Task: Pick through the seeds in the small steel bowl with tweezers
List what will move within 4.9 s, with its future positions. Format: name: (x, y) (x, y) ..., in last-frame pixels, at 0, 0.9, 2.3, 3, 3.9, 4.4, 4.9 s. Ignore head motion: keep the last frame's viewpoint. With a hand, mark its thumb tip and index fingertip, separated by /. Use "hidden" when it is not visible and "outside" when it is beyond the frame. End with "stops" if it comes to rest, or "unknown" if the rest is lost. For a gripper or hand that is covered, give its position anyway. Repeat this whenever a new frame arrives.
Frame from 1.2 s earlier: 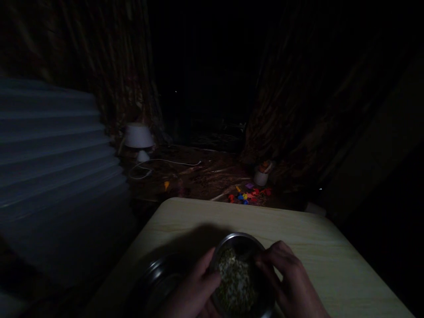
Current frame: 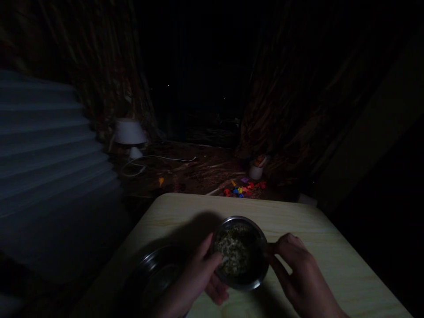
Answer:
small steel bowl of seeds: (240, 253) (241, 248) (227, 222) (221, 216) (224, 218) stops
thin clear plastic picking tool: (263, 250) (264, 224) (271, 224) (243, 242) (241, 245) (238, 239) (245, 241)
left hand: (221, 254)/(213, 239) (221, 248)/(216, 233) (214, 219)/(213, 209) (211, 216)/(212, 208) (213, 214)/(215, 208) (216, 214)/(217, 207) (217, 214)/(218, 208)
right hand: (269, 254)/(262, 258) (269, 237)/(263, 241) (274, 229)/(274, 230) (251, 242)/(245, 234) (251, 245)/(242, 234) (251, 234)/(245, 230) (251, 231)/(251, 236)

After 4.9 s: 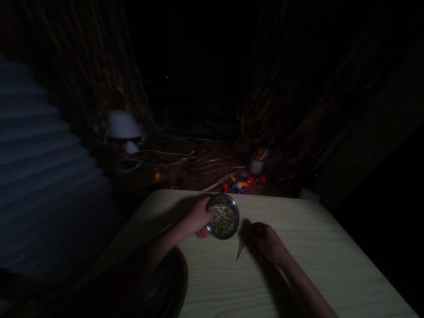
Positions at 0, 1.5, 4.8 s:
thin clear plastic picking tool: (241, 242) (228, 236) (232, 241)
right hand: (248, 231)/(248, 236) (239, 241)/(232, 240) (241, 247)/(233, 244)

